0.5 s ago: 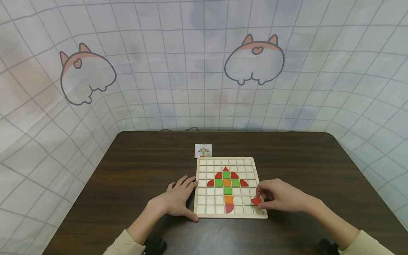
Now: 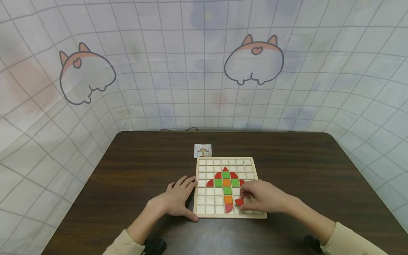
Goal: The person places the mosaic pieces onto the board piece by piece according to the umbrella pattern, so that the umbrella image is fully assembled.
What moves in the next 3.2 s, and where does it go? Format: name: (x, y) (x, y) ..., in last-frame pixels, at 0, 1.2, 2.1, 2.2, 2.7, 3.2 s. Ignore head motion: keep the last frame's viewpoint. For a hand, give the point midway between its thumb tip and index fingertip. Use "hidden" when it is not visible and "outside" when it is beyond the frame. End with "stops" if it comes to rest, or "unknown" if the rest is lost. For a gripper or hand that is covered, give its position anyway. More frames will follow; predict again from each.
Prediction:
red quarter-circle mosaic piece: (240, 202) (219, 208) stops
right hand: (240, 202) (220, 209) (224, 206) stops

